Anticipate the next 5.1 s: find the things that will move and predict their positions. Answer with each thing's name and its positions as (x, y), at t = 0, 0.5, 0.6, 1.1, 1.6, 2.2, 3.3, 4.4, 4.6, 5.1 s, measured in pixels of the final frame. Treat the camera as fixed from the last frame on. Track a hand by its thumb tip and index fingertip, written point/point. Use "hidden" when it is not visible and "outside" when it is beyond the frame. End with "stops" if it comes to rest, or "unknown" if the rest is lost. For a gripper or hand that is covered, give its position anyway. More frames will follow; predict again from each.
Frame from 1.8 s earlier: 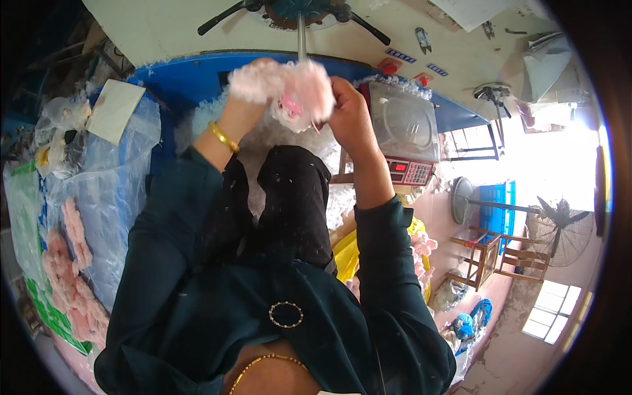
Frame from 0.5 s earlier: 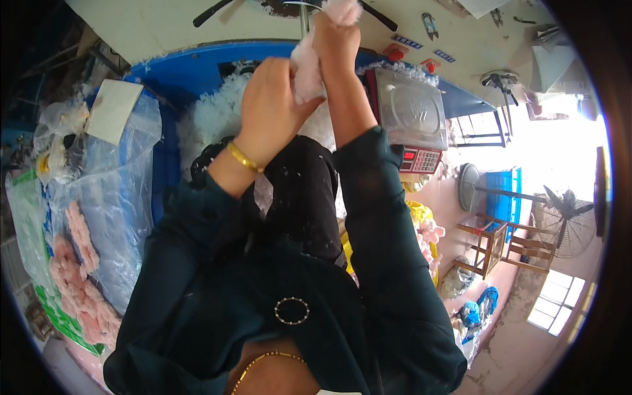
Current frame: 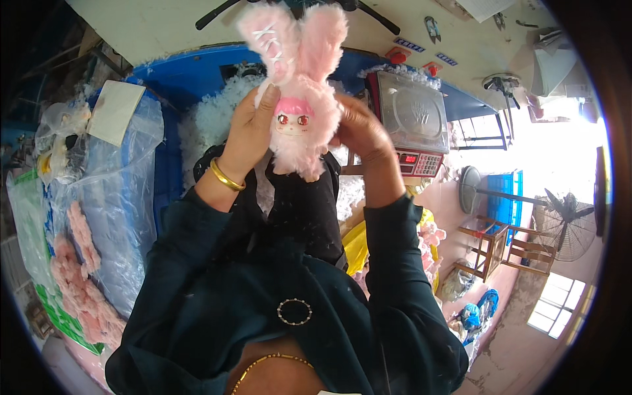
pink plush bunny doll: (299, 107) (292, 147) (296, 123) (298, 72) (294, 59) (289, 52) (294, 80) (301, 70) (284, 85) (310, 63)
left hand: (278, 88)/(297, 91) (284, 103)/(308, 107) (282, 80)/(306, 87) (305, 119)/(292, 97) (288, 69)/(303, 69) (297, 73)/(302, 64) (311, 121)/(309, 104) (303, 71)/(312, 70) (313, 98)/(300, 74) (314, 85)/(297, 58)
right hand: (338, 99)/(314, 97) (295, 151)/(315, 145) (299, 114)/(320, 118) (301, 44)/(312, 49) (301, 22)/(311, 28) (296, 33)/(312, 45) (303, 72)/(318, 81) (312, 99)/(313, 53) (287, 135)/(298, 69) (307, 76)/(305, 52)

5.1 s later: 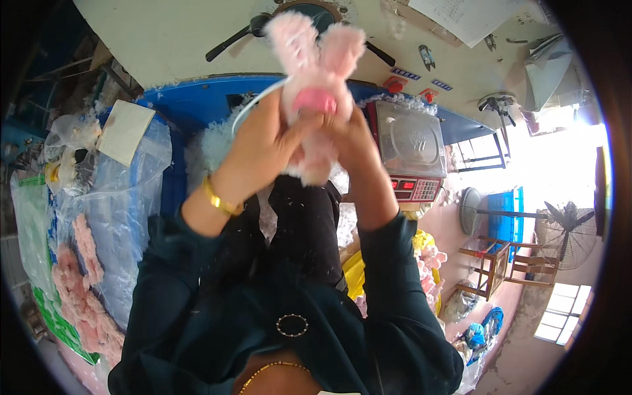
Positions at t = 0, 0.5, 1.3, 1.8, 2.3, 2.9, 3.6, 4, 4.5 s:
pink plush bunny doll: (315, 99) (327, 109) hidden hidden hidden hidden hidden hidden hidden
pink plush bunny doll: (87, 249) (87, 249) (103, 213) (248, 209) (304, 187) (324, 155) (305, 113) (309, 113) (324, 102)
left hand: (318, 120)/(303, 93) (256, 135)/(249, 122) (120, 208)/(120, 210) (226, 169)/(245, 174) (282, 190)/(299, 183) (285, 176)/(289, 158) (294, 98)/(303, 95) (289, 111)/(300, 107) (309, 136)/(303, 128)
right hand: (312, 111)/(310, 86) (329, 119)/(325, 111) (343, 204)/(340, 189) (274, 210)/(268, 187) (315, 185)/(300, 176) (315, 189)/(312, 166) (313, 83)/(329, 86) (325, 77)/(330, 70) (333, 78)/(332, 72)

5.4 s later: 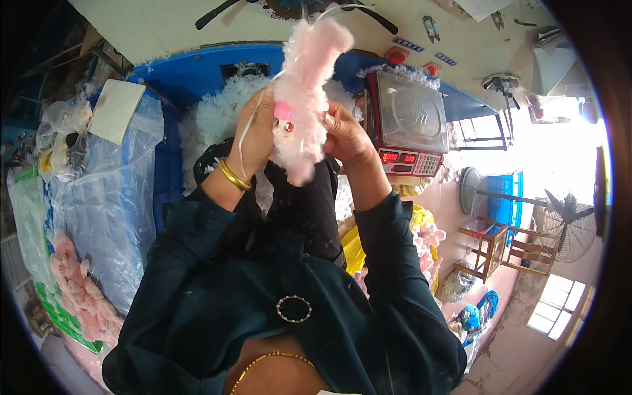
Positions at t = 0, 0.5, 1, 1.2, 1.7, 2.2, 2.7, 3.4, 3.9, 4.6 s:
pink plush bunny doll: (301, 107) (292, 86) (294, 67) (294, 85) (286, 75) (281, 59) (302, 71) (296, 52) (294, 77) (317, 97)
left hand: (273, 90)/(293, 94) (281, 69)/(308, 68) (304, 124)/(289, 105) (300, 140)/(297, 120) (311, 125)/(305, 122) (296, 82)/(302, 69) (312, 113)/(308, 96) (298, 91)/(302, 67) (308, 106)/(306, 79) (304, 90)/(324, 92)
right hand: (321, 110)/(295, 105) (296, 95)/(316, 101) (298, 45)/(311, 47) (301, 75)/(314, 80) (294, 42)/(310, 51) (294, 37)/(308, 45) (314, 62)/(327, 72) (301, 43)/(314, 54) (302, 56)/(318, 72) (313, 70)/(321, 84)

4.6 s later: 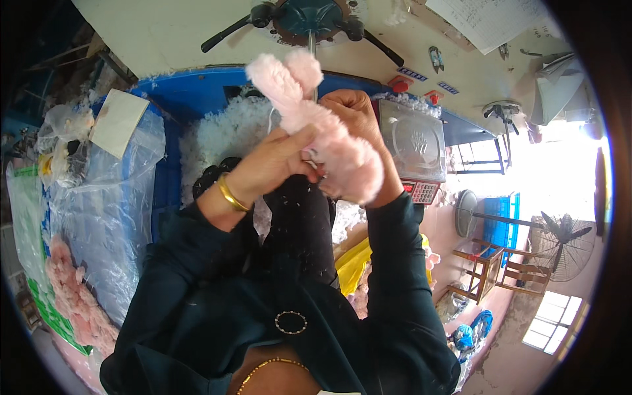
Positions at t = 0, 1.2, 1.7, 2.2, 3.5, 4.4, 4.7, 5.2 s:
pink plush bunny doll: (321, 133) (315, 87) (308, 144) (408, 147) hidden hidden hidden hidden
pink plush bunny doll: hidden hidden hidden hidden hidden (114, 246) (91, 254) (66, 211)
pink plush bunny doll: hidden hidden hidden hidden hidden hidden (129, 257) (113, 224)
pile of unstuffed pink bunny skins: (77, 296) (77, 296) (77, 296) (77, 296) (78, 295) (72, 269) stops
left hand: (308, 127)/(328, 128) (308, 79)/(295, 65) (286, 167)/(279, 128) (213, 181)/(216, 178) (99, 334)/(93, 335) (97, 265)/(90, 265) (94, 266)/(88, 258) (67, 222)/(61, 207)
right hand: (318, 104)/(325, 119) (313, 60)/(314, 53) (291, 160)/(321, 116) (413, 130)/(426, 135) (352, 228)/(352, 220) (336, 180)/(333, 174) (259, 203)/(251, 195) (195, 195)/(192, 189)

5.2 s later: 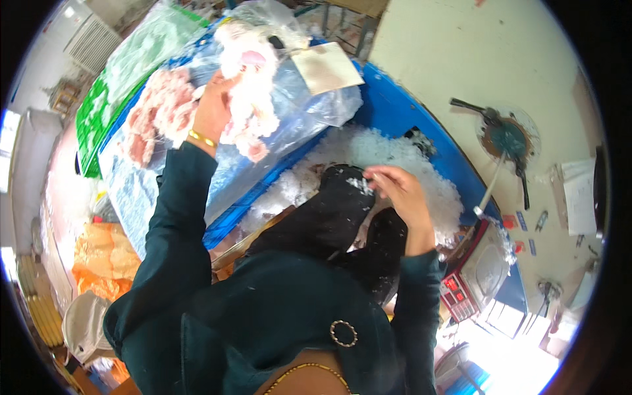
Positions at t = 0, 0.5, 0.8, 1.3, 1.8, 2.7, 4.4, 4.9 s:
pink plush bunny doll: (247, 74) (445, 207) (434, 229) (436, 225) (455, 203) (457, 198) (448, 193) (422, 210)
pink plush bunny doll: (252, 126) (238, 130) stops
left hand: (242, 81)/(245, 67) (425, 219)/(431, 211) (445, 240)/(445, 241) (436, 239)/(447, 225) (458, 203)/(465, 191) (456, 193)/(460, 186) (461, 175)/(463, 183) (452, 193)/(453, 201)
right hand: (377, 177)/(371, 171) (436, 224)/(458, 206) (445, 254)/(446, 212) (420, 244)/(434, 224) (468, 219)/(472, 214) (489, 188)/(487, 188) (478, 221)/(467, 207) (439, 231)/(448, 232)

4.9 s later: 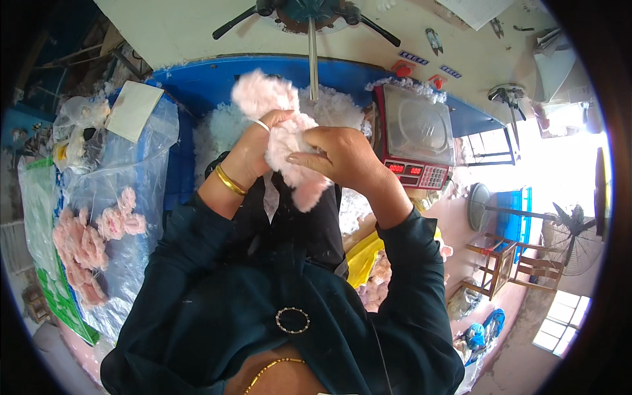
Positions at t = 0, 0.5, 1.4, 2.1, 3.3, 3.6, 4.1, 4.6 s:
pink plush bunny doll: (286, 143) (309, 69) (299, 99) (304, 102) (297, 95) (333, 116) (300, 94) (324, 96)
left hand: (288, 108)/(301, 111) (315, 118)/(300, 100) (316, 132)/(316, 121) (301, 119)/(309, 104) (268, 93)/(288, 85) (297, 84)/(330, 88) (305, 102)/(300, 86) (311, 126)/(295, 80)
right hand: (295, 159)/(312, 148) (304, 45)/(321, 47) (303, 72)/(321, 76) (312, 79)/(322, 81) (304, 69)/(316, 75) (327, 70)/(325, 73) (294, 129)/(312, 83) (311, 91)/(324, 66)

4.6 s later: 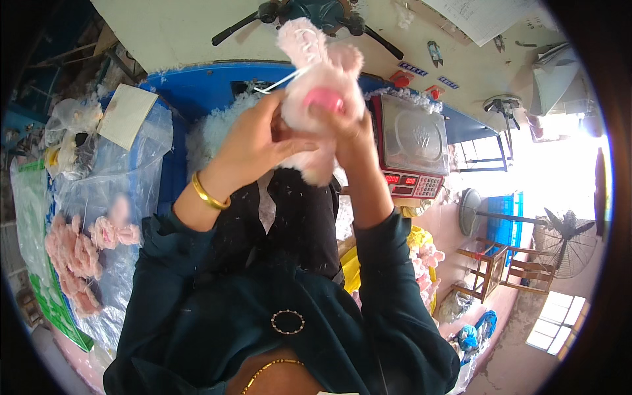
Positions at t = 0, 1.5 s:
pink plush bunny doll: (320, 104) (413, 138)
pink plush bunny doll: (114, 228) (112, 201)
left hand: (313, 142)/(297, 93) (96, 195)/(88, 197)
right hand: (313, 105)/(326, 78) (436, 117)/(445, 130)

